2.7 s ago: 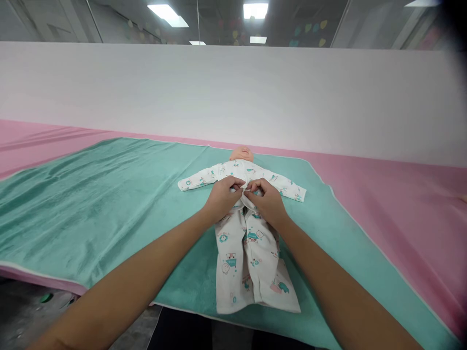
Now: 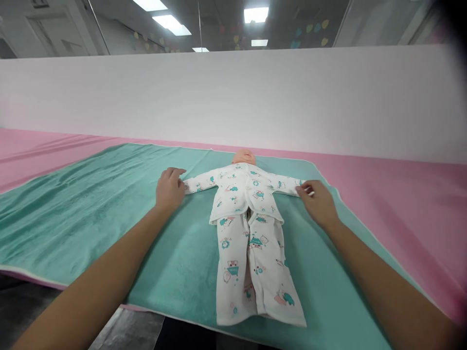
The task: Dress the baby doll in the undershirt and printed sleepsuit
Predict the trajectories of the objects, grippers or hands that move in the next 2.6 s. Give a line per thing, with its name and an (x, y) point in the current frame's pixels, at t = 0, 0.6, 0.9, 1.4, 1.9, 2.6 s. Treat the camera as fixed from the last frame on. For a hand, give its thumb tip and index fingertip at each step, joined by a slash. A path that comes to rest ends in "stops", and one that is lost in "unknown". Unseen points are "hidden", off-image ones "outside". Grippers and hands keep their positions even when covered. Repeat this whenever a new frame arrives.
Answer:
white printed baby pants: (253, 268) (253, 267) (253, 261) (250, 265) (246, 261) (246, 267)
left hand: (179, 181)/(187, 173) (230, 228)/(228, 231) (242, 331)/(248, 301) (221, 314)/(236, 305) (220, 304)/(228, 285) outside/(241, 344)
right hand: (300, 188)/(301, 188) (260, 247)/(270, 246) outside/(285, 309) outside outside/(282, 349) outside

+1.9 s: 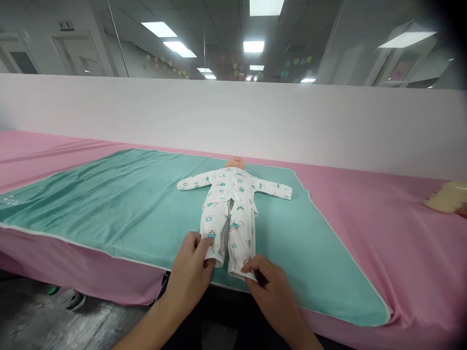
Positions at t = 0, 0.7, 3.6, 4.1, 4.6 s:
white printed baby pants: (229, 237) (228, 241) (238, 245) stops
crumpled white baby garment: hidden hidden (198, 309) (245, 281) (310, 242)
left hand: (207, 256)/(213, 243) (208, 277)/(218, 273) unknown
right hand: (253, 280)/(244, 276) (243, 279)/(238, 277) unknown

